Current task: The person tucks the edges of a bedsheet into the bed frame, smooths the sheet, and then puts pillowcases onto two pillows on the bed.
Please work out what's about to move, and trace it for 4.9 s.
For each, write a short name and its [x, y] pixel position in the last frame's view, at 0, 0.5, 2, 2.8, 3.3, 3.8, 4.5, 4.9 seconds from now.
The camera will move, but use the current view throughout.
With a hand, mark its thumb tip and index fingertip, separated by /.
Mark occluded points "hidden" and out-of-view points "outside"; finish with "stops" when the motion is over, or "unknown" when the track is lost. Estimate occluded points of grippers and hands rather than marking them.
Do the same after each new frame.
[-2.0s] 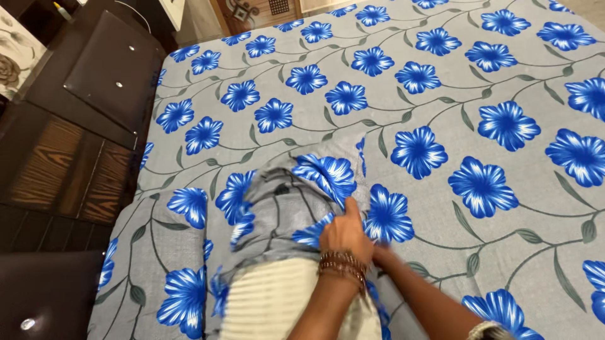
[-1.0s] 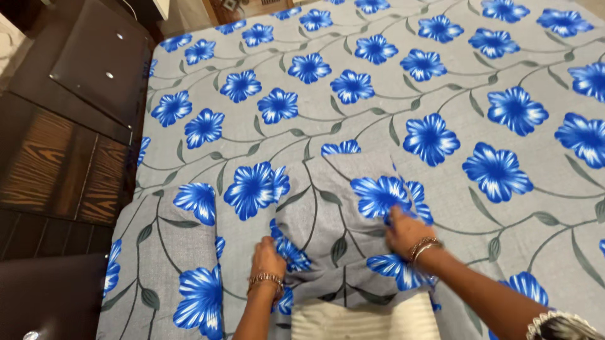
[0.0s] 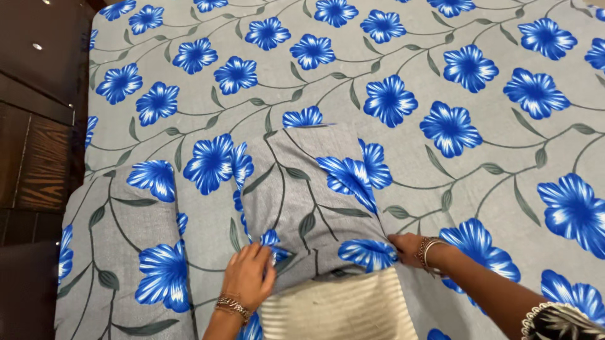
grey pillowcase with blue flowers: [315, 203] [306, 204] [335, 219] [326, 212] [326, 225] [332, 249] [342, 259] [336, 254]
cream striped pillow: [336, 308] [323, 323] [405, 319] [379, 335] [371, 339] [369, 321] outside hidden
left hand: [270, 269]/[270, 258] [376, 242]/[377, 234] [382, 282]/[387, 251] [327, 317]/[319, 296] outside/[276, 326] outside outside outside
right hand: [393, 251]/[388, 247] [366, 283]/[372, 251] [407, 295]/[392, 283] [426, 286]/[417, 283] [372, 333]/[358, 326] [356, 333]/[378, 335] outside [439, 299]/[436, 284]

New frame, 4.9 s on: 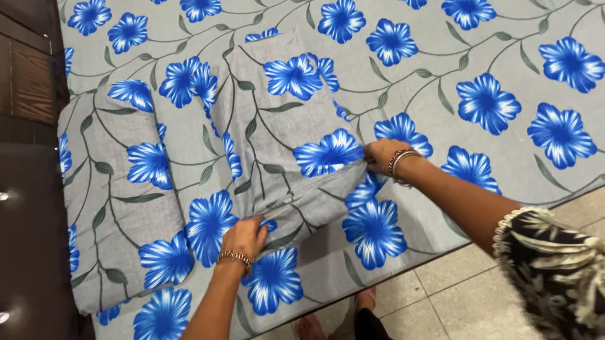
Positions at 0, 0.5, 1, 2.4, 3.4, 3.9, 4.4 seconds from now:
grey pillowcase with blue flowers: [286, 137] [288, 135] [279, 128] [304, 125] [125, 75] [118, 55] [110, 49]
left hand: [267, 227]/[262, 222] [284, 226]/[284, 218] [264, 163]/[252, 156] [270, 169]/[245, 177] [105, 129]/[96, 132] [101, 107]/[87, 106] [80, 96]/[61, 89]
right hand: [368, 169]/[368, 160] [354, 188]/[354, 177] [313, 172]/[338, 162] [323, 116]/[356, 122] [104, 22]/[134, 30] [152, 83]/[163, 61] [155, 84]/[156, 63]

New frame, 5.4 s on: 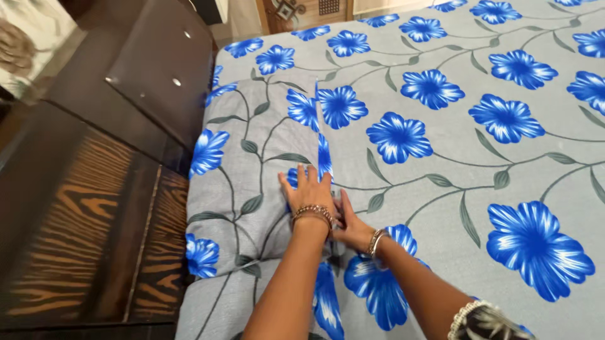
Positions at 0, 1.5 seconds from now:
left hand: [334, 214]/[324, 177] [336, 263]/[319, 234]
right hand: [326, 241]/[345, 189] [323, 243]/[329, 198]

